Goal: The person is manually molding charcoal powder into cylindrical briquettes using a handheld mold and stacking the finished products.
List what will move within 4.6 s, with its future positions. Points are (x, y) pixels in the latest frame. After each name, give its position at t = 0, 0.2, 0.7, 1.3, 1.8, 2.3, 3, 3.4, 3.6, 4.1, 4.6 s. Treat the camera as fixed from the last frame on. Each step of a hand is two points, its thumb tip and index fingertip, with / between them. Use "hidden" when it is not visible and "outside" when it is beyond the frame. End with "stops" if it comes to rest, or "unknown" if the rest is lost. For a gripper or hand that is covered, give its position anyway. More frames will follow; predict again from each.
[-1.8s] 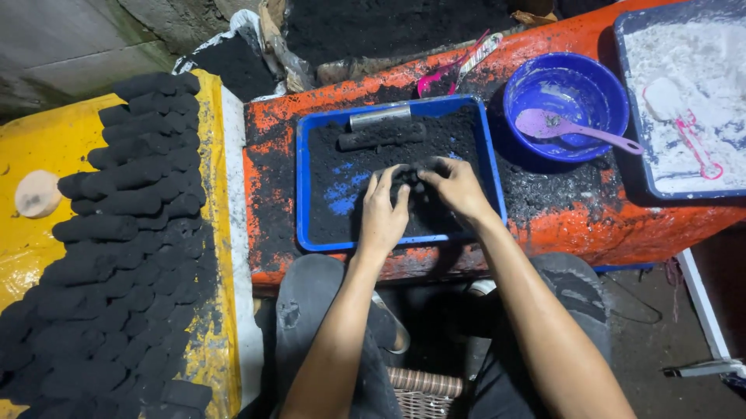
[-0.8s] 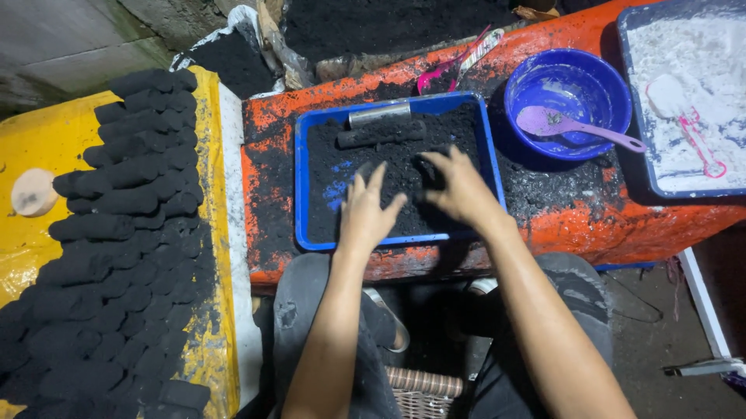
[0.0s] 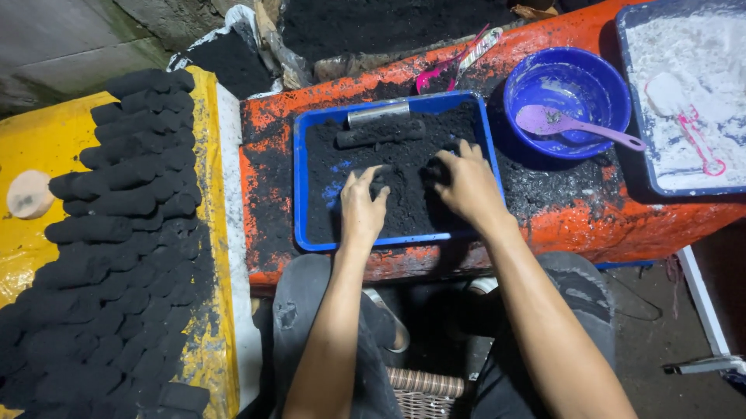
batch of black charcoal powder: (406, 184) (402, 185) (407, 182) (411, 182) (416, 182) (404, 185) (404, 171) (404, 174) (408, 177) (394, 174) (399, 180)
left hand: (386, 189)/(384, 167) (378, 181)/(380, 161) (395, 189)/(395, 170) (409, 224)/(418, 205) (418, 215)/(419, 205) (384, 181)/(367, 173) (431, 176)/(393, 166) (385, 167)/(383, 164) (390, 177)/(384, 171) (369, 164)/(363, 163) (380, 169)/(371, 157)
right hand: (437, 188)/(437, 156) (424, 228)/(416, 158) (418, 184)/(420, 164) (431, 166)/(426, 157) (449, 185)/(447, 159) (424, 226)/(430, 217) (397, 204)/(403, 155) (432, 179)/(425, 153) (434, 177)/(428, 149) (397, 229)/(390, 219) (428, 176)/(425, 157)

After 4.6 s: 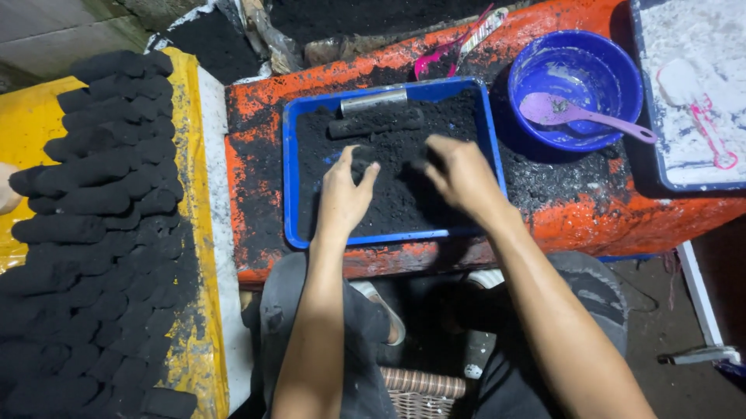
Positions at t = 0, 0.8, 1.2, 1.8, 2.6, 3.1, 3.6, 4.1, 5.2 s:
batch of black charcoal powder: (395, 175) (404, 181) (398, 174) (402, 178) (403, 160) (403, 171) (407, 174) (406, 178) (390, 169)
left hand: (374, 164)/(364, 151) (396, 212)/(389, 181) (380, 176)/(367, 165) (392, 167)/(392, 155) (389, 152)/(371, 143) (370, 151)/(372, 153) (376, 156)/(389, 187) (377, 160)/(377, 183) (350, 139)/(324, 125)
right hand: (426, 170)/(422, 150) (445, 195)/(437, 175) (429, 164)/(429, 139) (398, 201)/(391, 170) (410, 176)/(407, 150) (430, 139)/(428, 141) (425, 148)/(425, 145) (437, 155)/(436, 159) (428, 176)/(420, 153)

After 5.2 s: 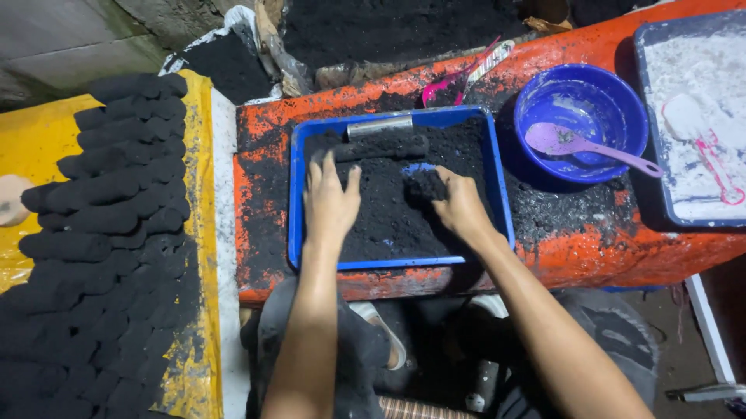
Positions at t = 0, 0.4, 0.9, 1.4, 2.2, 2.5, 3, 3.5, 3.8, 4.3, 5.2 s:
silver metal tube mold: (380, 127) (380, 127) (380, 127) (380, 127) (380, 127) (379, 130) (372, 133) (366, 144) (364, 154) (397, 169) (379, 105)
black cylindrical plunger rod: (379, 148) (388, 151) (426, 161) (426, 161) (431, 169) (432, 178) (451, 132) (452, 143) (448, 156) (447, 167) (425, 102)
batch of black charcoal powder: (396, 198) (390, 201) (398, 212) (400, 221) (394, 214) stops
left hand: (358, 166)/(332, 151) (373, 176)/(342, 172) (387, 209)/(382, 184) (386, 219)/(382, 198) (378, 187)/(365, 168) (364, 158)/(362, 122) (365, 149)/(356, 125) (343, 132)/(346, 142) (344, 138)/(345, 150) (375, 151)/(378, 164) (350, 142)/(341, 131)
right hand: (434, 203)/(426, 180) (400, 230)/(398, 169) (406, 227)/(397, 186) (417, 218)/(411, 207) (448, 170)/(438, 154) (452, 190)/(447, 162) (463, 158)/(470, 126) (472, 149)/(478, 134) (468, 158)/(471, 143) (430, 184)/(434, 150) (416, 115)/(412, 82)

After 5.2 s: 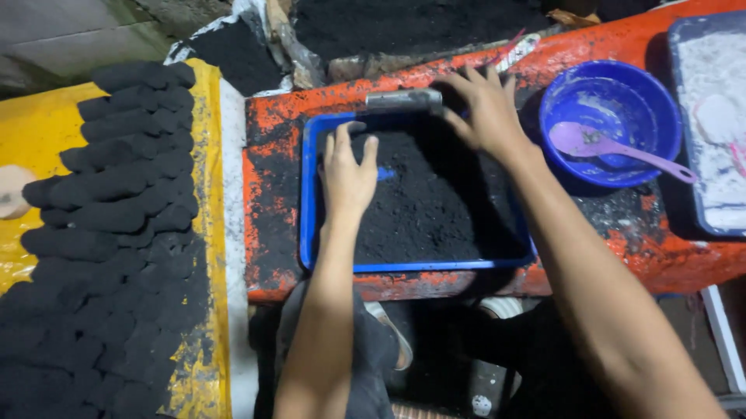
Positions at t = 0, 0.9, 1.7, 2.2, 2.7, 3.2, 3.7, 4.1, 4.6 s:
silver metal tube mold: (402, 101) (379, 106) stops
black cylindrical plunger rod: (450, 99) (427, 99) stops
batch of black charcoal powder: (416, 204) (413, 189) (419, 205) (414, 189) (420, 171) (429, 196) (427, 178) (413, 173) (420, 174)
left hand: (371, 140)/(362, 128) (389, 150)/(353, 133) (425, 210)/(402, 181) (415, 167)/(406, 166) (407, 141)/(402, 152) (415, 207)/(402, 179) (428, 185)/(380, 162) (416, 184)/(401, 164) (422, 179)/(407, 168)
right hand: (440, 113)/(438, 77) (434, 151)/(466, 126) (419, 258)/(413, 190) (423, 224)/(419, 193) (414, 187)/(427, 181) (451, 211)/(455, 167) (424, 233)/(449, 158) (415, 204)/(425, 154) (423, 191)/(428, 157)

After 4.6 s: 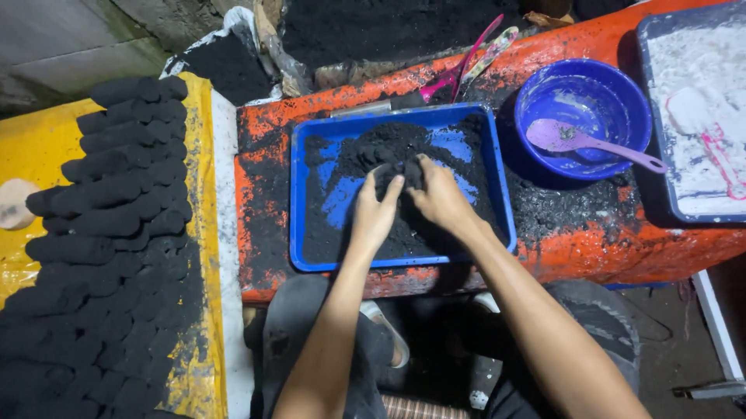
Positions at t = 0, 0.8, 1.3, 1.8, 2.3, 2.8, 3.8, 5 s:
left hand: (402, 177)/(389, 167) (401, 190)/(400, 168) (416, 202)/(415, 168) (400, 199)/(395, 177) (398, 172)/(384, 174) (391, 197)/(393, 198) (389, 194)/(381, 166) (385, 167)/(370, 160)
right hand: (406, 189)/(410, 157) (427, 174)/(429, 160) (425, 172)/(433, 159) (430, 201)/(422, 168) (418, 232)/(413, 221) (441, 180)/(438, 173) (420, 173)/(425, 170) (428, 181)/(422, 154)

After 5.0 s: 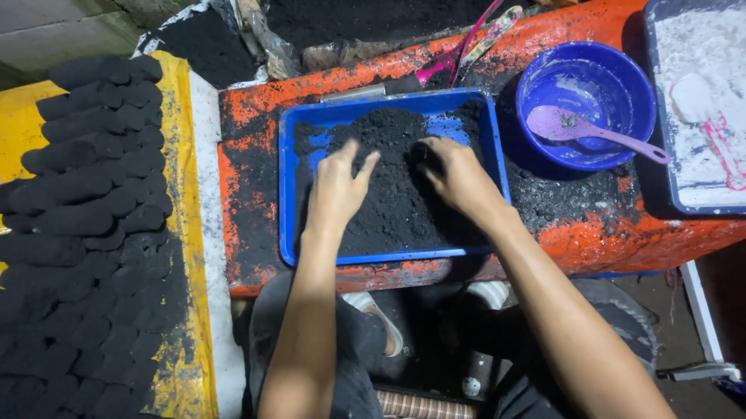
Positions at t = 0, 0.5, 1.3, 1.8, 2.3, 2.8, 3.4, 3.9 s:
left hand: (377, 156)/(360, 148) (376, 155)/(366, 186) (405, 161)/(379, 141) (383, 153)/(383, 152) (386, 160)/(385, 171) (384, 156)/(379, 185) (383, 177)/(366, 154) (367, 164)/(359, 161)
right hand: (422, 170)/(416, 142) (427, 174)/(426, 149) (395, 191)/(396, 148) (425, 171)/(410, 131) (423, 167)/(416, 135) (426, 160)/(425, 141) (420, 208)/(390, 178) (439, 215)/(423, 179)

